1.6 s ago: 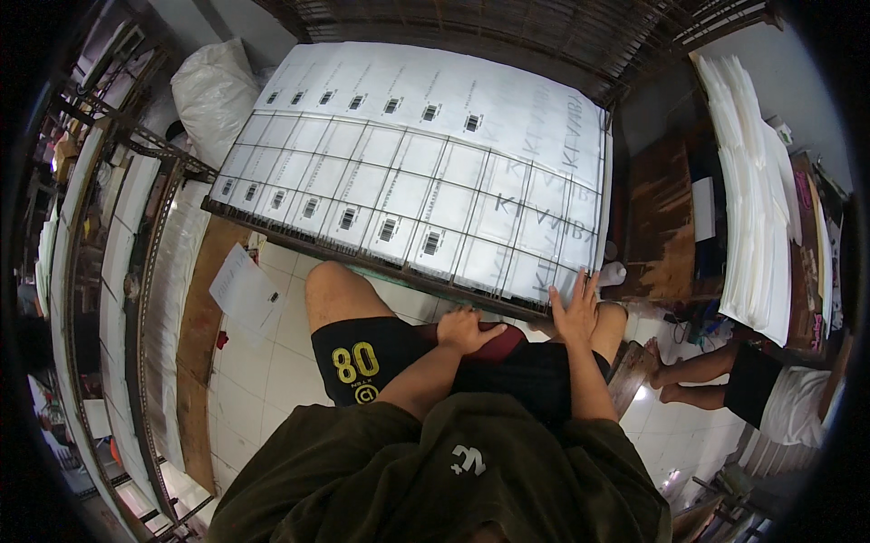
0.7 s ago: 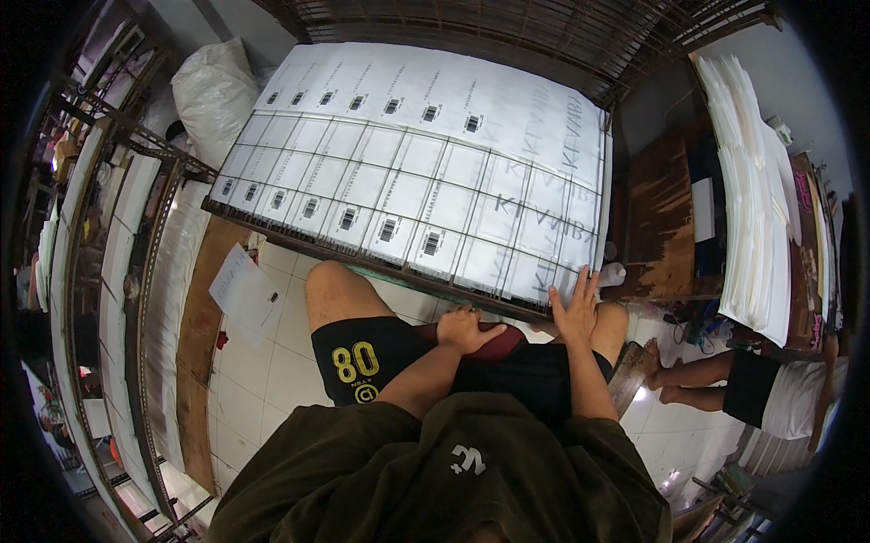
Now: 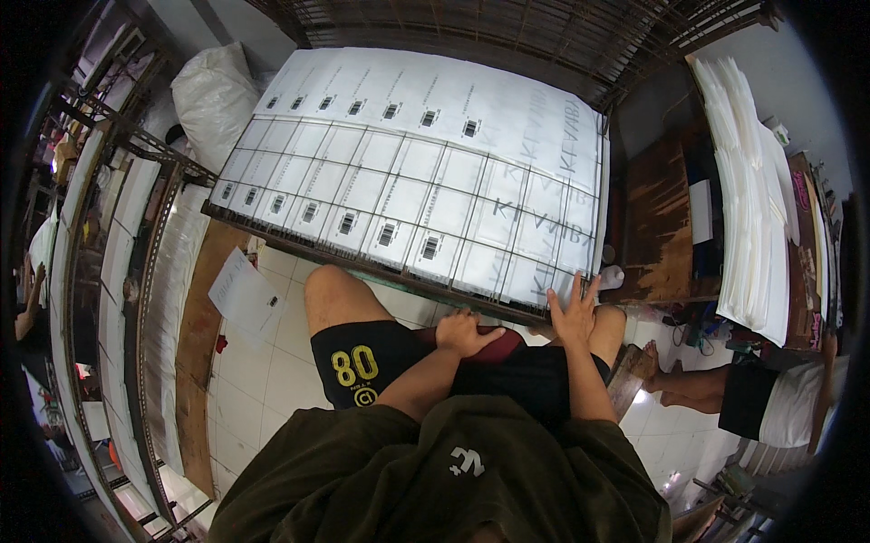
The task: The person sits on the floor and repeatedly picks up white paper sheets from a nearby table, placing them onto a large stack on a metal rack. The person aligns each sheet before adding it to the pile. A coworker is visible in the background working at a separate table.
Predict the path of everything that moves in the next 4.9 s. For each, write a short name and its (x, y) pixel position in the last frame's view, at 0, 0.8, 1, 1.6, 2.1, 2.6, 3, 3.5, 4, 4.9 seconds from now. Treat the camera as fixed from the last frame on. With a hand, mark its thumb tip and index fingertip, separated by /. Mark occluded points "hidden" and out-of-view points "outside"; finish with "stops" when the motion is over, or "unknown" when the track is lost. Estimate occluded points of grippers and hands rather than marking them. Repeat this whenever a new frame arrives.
white printed KLAMBY sheet: hidden (830, 270) (830, 270) (830, 270) (794, 243) (734, 129) (293, 185) (181, 152) (229, 148) (277, 169)
left hand: (502, 332)/(476, 319) (496, 330)/(472, 320) (486, 318)/(467, 316) (428, 334)/(420, 304) (372, 327)/(358, 308) (435, 362)/(425, 330) (462, 373)/(460, 345) (501, 346)/(492, 326) (527, 349)/(531, 326) (534, 347)/(540, 325)
right hand: (551, 294)/(583, 272) (546, 294)/(577, 274) (543, 302)/(567, 279) (814, 272)/(807, 283) (801, 217)/(796, 226) unknown

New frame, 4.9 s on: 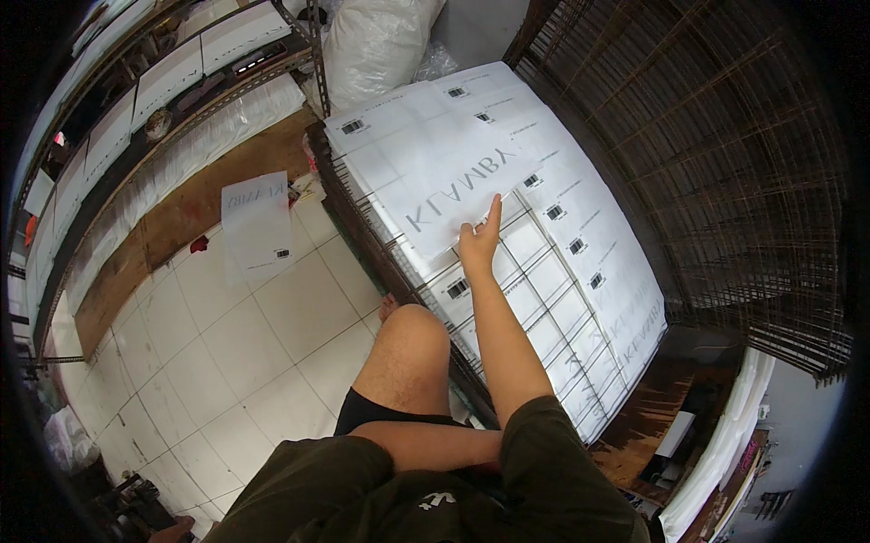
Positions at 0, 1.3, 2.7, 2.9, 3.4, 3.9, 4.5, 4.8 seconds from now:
white printed KLAMBY sheet: (424, 166) (390, 114) stops
white printed KLAMBY sheet: hidden hidden (735, 503) (735, 486) (774, 433) (671, 367) (467, 163) (450, 200)
left hand: (526, 478)/(535, 461) (506, 476)/(515, 461) (486, 444)/(479, 420) (488, 444)/(481, 420) (498, 458)/(491, 436) (492, 455)/(486, 432) (498, 462)/(496, 442) (496, 468)/(523, 448)
right hand: (469, 227)/(499, 196) (485, 287)/(499, 263) (731, 495)/(713, 500) (730, 487)/(729, 487) unknown

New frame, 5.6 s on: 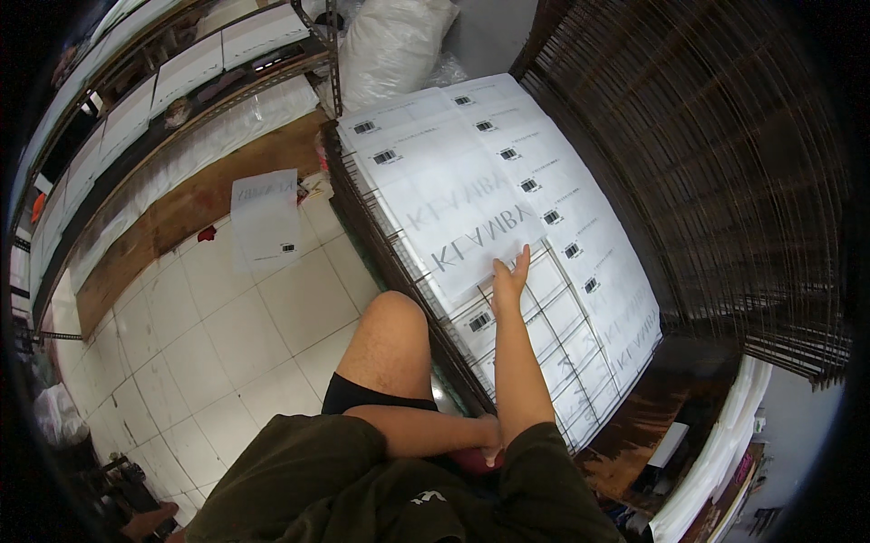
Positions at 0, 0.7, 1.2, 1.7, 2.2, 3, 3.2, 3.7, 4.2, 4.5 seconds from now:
white printed KLAMBY sheet: hidden hidden hidden (734, 535) (734, 535) (737, 485) (768, 474) (674, 347) (516, 213) (478, 242)
left hand: (487, 466)/(513, 447) (476, 459)/(476, 439) (472, 450)/(468, 426) (473, 446)/(467, 422) (473, 445)/(465, 421) (476, 451)/(469, 428) (481, 456)/(473, 434) stops
right hand: (495, 261)/(525, 245) (616, 390)/(641, 377) (699, 498)/(705, 498) (683, 491)/(690, 490) (718, 503)/(720, 504) (756, 481)/(754, 484) unknown

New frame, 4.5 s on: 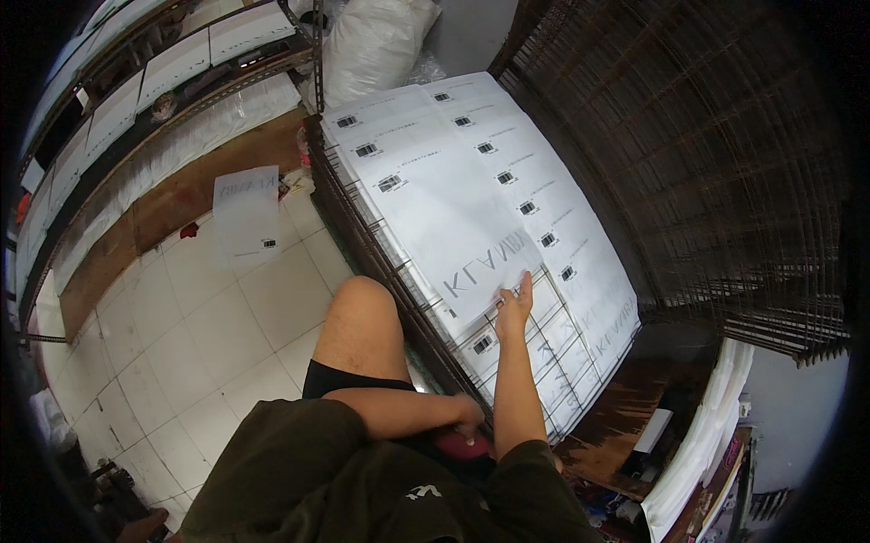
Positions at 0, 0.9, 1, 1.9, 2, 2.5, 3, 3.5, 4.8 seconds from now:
white printed KLAMBY sheet: (455, 231) (421, 172) stops
white printed KLAMBY sheet: hidden hidden hidden (735, 511) (735, 511) (735, 511) (726, 460) (754, 383) (475, 264)
left hand: (467, 444)/(461, 428) (466, 448)/(465, 428) (466, 448)/(464, 428) (459, 435)/(449, 413) (458, 433)/(448, 412) (456, 429)/(447, 407) (460, 429)/(449, 408) (469, 437)/(457, 422) (466, 444)/(459, 426)
right hand: (500, 291)/(524, 270) (503, 297)/(529, 280) (509, 307)/(532, 290) (653, 482)/(668, 488) (655, 481)/(670, 488) (720, 489)/(711, 496) (728, 467)/(720, 476) (798, 360)/(814, 350) (526, 317)/(547, 296)

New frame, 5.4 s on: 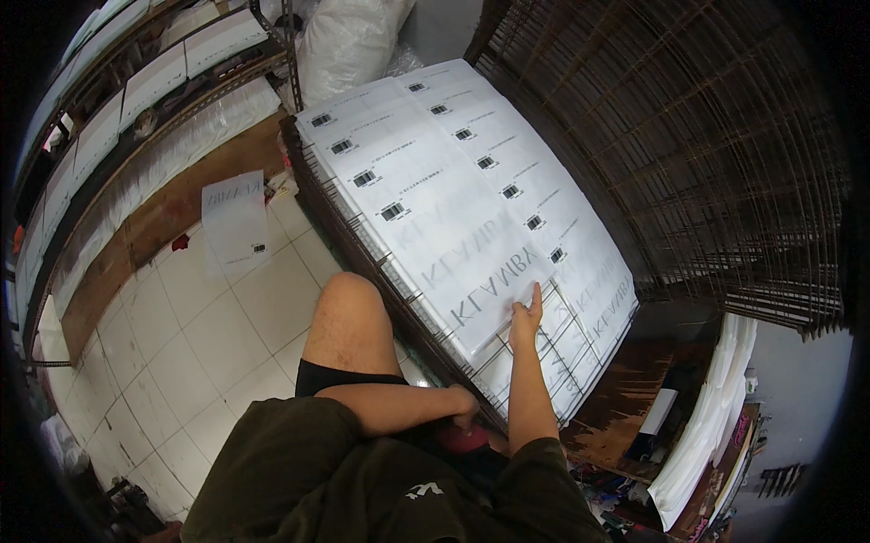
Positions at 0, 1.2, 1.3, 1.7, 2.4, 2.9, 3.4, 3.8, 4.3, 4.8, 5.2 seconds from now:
white printed KLAMBY sheet: (458, 251) (428, 195) stops
white printed KLAMBY sheet: hidden hidden hidden (739, 499) (739, 499) (723, 471) (769, 402) (711, 327) (525, 272) (489, 294) (488, 290)
left hand: (464, 436)/(460, 417) (456, 431)/(448, 409) (455, 429)/(446, 406) (452, 422)/(444, 400) (452, 420)/(442, 398) (455, 422)/(445, 400) (462, 429)/(450, 408) (459, 430)/(448, 416) (463, 431)/(452, 413) stops
right hand: (514, 305)/(537, 282) (667, 471)/(683, 472) (672, 481)/(689, 488) (659, 478)/(672, 484) (726, 486)/(712, 493) (731, 465)/(725, 477) (810, 357)/(819, 328) (788, 353)/(801, 266) (579, 343)/(597, 319) (535, 348)/(551, 328) (532, 345)/(548, 325)

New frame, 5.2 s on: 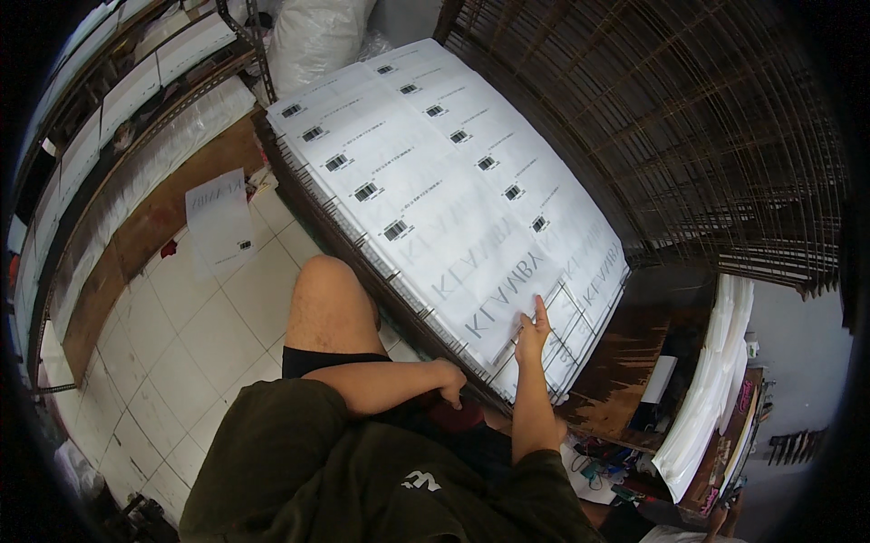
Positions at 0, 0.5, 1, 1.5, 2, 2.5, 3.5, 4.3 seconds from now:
white printed KLAMBY sheet: hidden hidden hidden hidden (766, 447) (766, 447) (711, 340) (498, 301)
left hand: (456, 411)/(450, 389) (456, 411)/(450, 389) (456, 412)/(448, 390) (450, 410)/(443, 389) (444, 407)/(433, 386) (445, 406)/(436, 381) (450, 413)/(464, 389) (450, 410)/(447, 383)
right hand: (521, 317)/(536, 296) (519, 317)/(535, 296) (518, 320)/(534, 298) (519, 320)/(534, 303) (673, 367)/(689, 363) (746, 426)/(730, 429) (775, 283)/(777, 213) (545, 355)/(568, 334)

